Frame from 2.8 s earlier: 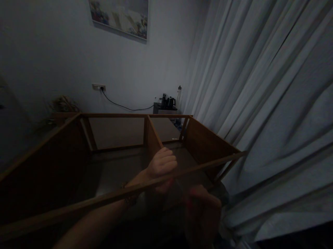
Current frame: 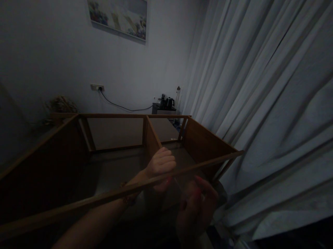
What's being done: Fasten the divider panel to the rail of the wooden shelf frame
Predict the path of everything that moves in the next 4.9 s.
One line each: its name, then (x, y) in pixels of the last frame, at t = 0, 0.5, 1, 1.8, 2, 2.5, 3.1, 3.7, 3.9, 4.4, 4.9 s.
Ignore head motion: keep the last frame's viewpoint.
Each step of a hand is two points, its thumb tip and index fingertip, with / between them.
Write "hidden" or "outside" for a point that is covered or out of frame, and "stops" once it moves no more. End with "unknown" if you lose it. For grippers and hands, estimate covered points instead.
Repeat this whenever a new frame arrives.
right hand: (195, 192)/(192, 182) (191, 204)/(181, 195) (188, 198)/(183, 205) (186, 206)/(175, 195) (184, 209)/(175, 199) (174, 208)/(174, 201) (186, 193)/(181, 192) (183, 204)/(180, 195) (184, 202)/(182, 193) (186, 199)/(179, 208) (183, 198)/(178, 197)

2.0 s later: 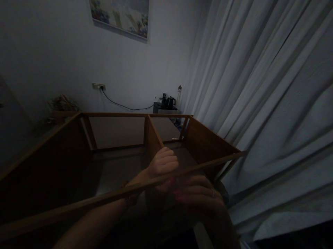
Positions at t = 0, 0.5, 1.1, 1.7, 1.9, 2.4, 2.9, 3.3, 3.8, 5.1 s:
right hand: (187, 210)/(177, 200) (177, 210)/(176, 202) (189, 195)/(184, 194) (186, 206)/(182, 196) (186, 203)/(185, 194) (189, 200)/(181, 209) (186, 199)/(181, 198) (188, 211)/(177, 203) (183, 213)/(177, 204) (181, 202)/(174, 202)

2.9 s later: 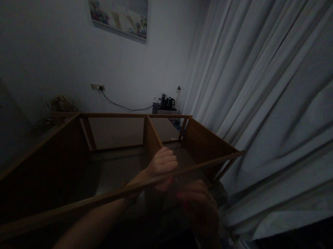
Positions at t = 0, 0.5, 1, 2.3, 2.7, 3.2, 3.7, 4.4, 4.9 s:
metal hex key: (178, 184) (177, 183) (177, 184) (177, 185) (177, 185) (178, 186) (188, 188) (179, 186) (177, 184)
left hand: (176, 175)/(168, 175) (175, 175)/(167, 174) (177, 180)/(167, 175) (175, 177)/(167, 174) (176, 177)/(167, 174) (176, 175)/(168, 171) (175, 177)/(168, 174) (174, 183)/(166, 175) (175, 177)/(166, 174)
right hand: (185, 198)/(180, 197) (188, 209)/(177, 202) (183, 212)/(177, 203) (181, 201)/(174, 201) (182, 197)/(174, 191) (182, 199)/(171, 199) (194, 210)/(182, 208) (185, 198)/(175, 198) (186, 197)/(174, 195)

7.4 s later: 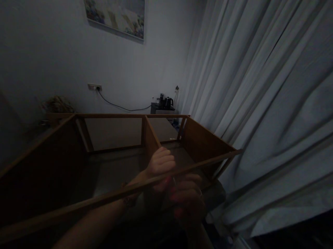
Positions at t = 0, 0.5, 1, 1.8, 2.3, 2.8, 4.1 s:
metal hex key: (175, 183) (174, 183) (175, 184) (176, 185) (187, 187) (176, 186) (176, 185)
right hand: (176, 215)/(172, 200) (177, 205)/(171, 199) (178, 207)/(172, 198) (181, 203)/(176, 211) (193, 218)/(186, 220) (180, 200)/(176, 212) (181, 200)/(178, 213)

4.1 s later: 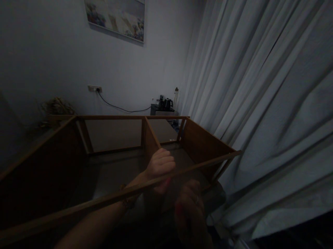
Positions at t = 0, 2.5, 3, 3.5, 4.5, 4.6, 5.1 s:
right hand: (181, 202)/(178, 215) (182, 207)/(174, 209) (178, 206)/(170, 206) (178, 204)/(167, 208) (182, 206)/(172, 211) (181, 207)/(170, 209) (182, 203)/(172, 212)

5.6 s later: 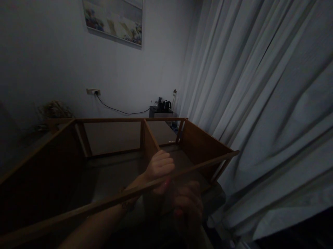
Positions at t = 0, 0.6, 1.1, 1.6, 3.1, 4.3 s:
right hand: (179, 208)/(174, 209) (180, 203)/(172, 208) (181, 201)/(171, 212) (181, 201)/(172, 214) (185, 203)/(176, 213) (179, 200)/(178, 202)

